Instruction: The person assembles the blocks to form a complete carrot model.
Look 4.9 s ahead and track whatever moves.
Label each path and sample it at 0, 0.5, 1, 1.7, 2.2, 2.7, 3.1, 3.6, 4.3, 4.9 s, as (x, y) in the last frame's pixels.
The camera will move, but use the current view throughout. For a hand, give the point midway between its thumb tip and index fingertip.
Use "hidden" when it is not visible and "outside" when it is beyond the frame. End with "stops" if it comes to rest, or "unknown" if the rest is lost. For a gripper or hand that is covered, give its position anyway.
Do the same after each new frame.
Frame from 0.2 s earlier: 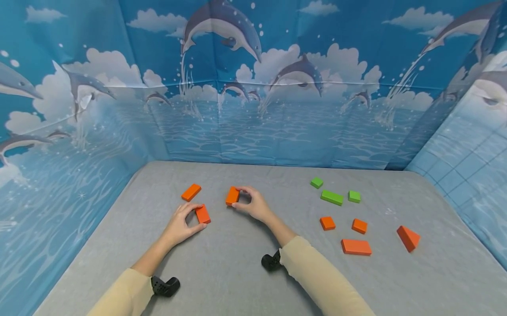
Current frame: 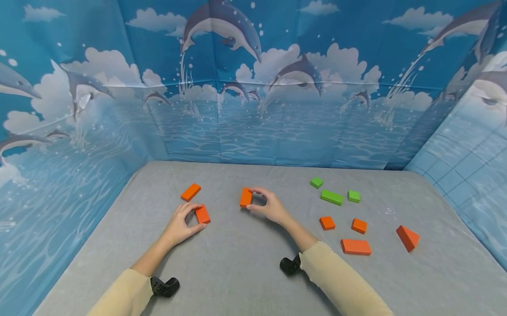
orange rectangular block: (246, 197) (277, 211) (289, 216) stops
red-orange rectangular block: (203, 214) (202, 214) (203, 214) (216, 210) (267, 209) (276, 216) stops
left hand: (212, 215) (212, 215) (212, 215) (226, 212) (276, 211) (286, 218) (289, 218) (289, 218) (234, 187) (200, 190)
right hand: (255, 198) (288, 211) (299, 217) stops

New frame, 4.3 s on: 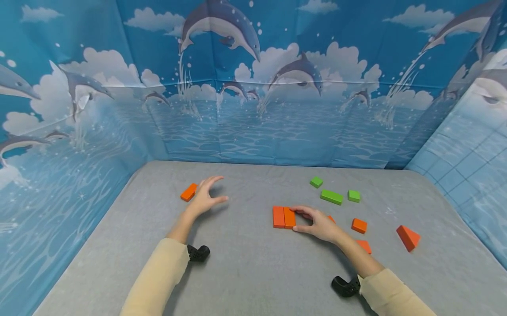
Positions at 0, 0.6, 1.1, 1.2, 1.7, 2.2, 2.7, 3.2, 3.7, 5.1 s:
orange rectangular block: (189, 191) (189, 191) (191, 192) (191, 192) (192, 192) (193, 192) (199, 190) (234, 193) (261, 210) (268, 216)
left hand: (234, 187) (200, 190) (195, 191) (197, 191) (197, 192) (199, 192) (207, 191) (242, 194) (268, 210) (275, 217)

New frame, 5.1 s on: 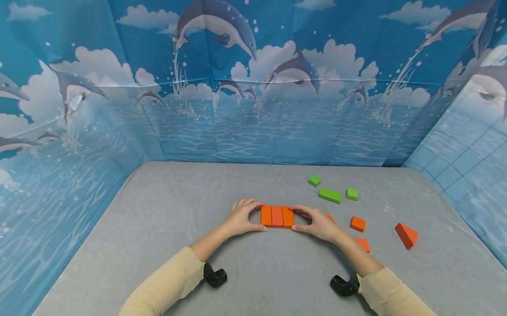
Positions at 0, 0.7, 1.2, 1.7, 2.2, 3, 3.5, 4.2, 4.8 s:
small orange square block: (330, 217) (330, 217) (328, 219) (327, 222) (327, 222) (280, 228) (273, 230) stops

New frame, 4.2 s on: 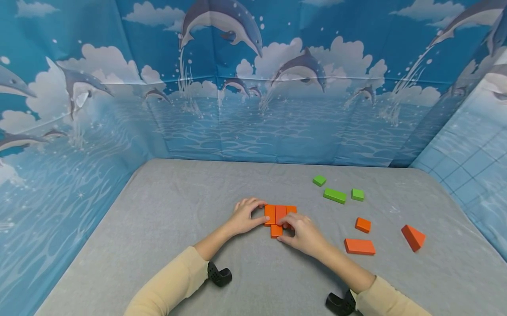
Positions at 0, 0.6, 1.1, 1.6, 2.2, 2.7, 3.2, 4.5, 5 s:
small orange square block: (363, 225) (363, 225) (363, 225) (363, 225) (364, 225) (365, 226) (364, 226) (288, 230) (288, 231)
right hand: (285, 232) (285, 232) (286, 231) (337, 211) (372, 222) (370, 224) (371, 225) (296, 231) (295, 232)

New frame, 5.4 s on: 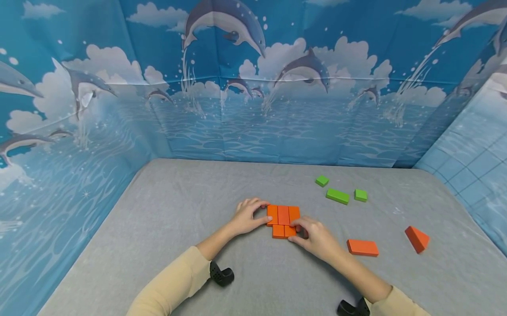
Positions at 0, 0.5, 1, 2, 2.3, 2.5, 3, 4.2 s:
red-orange rectangular block: (363, 248) (363, 248) (363, 248) (357, 243) (327, 237) (304, 238) (284, 246) (285, 244)
right hand: (297, 233) (306, 228) (367, 235) (371, 244) (341, 239) (319, 240) (298, 247) (298, 247)

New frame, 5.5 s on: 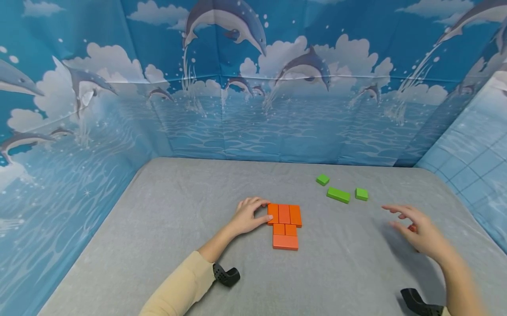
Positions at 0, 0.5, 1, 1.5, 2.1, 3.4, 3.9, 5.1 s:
orange triangular block: (414, 229) (418, 237) (417, 238) (406, 234) (340, 227) (284, 250) stops
right hand: (392, 215) (434, 235) (425, 236) (415, 235) (350, 229) (294, 252) stops

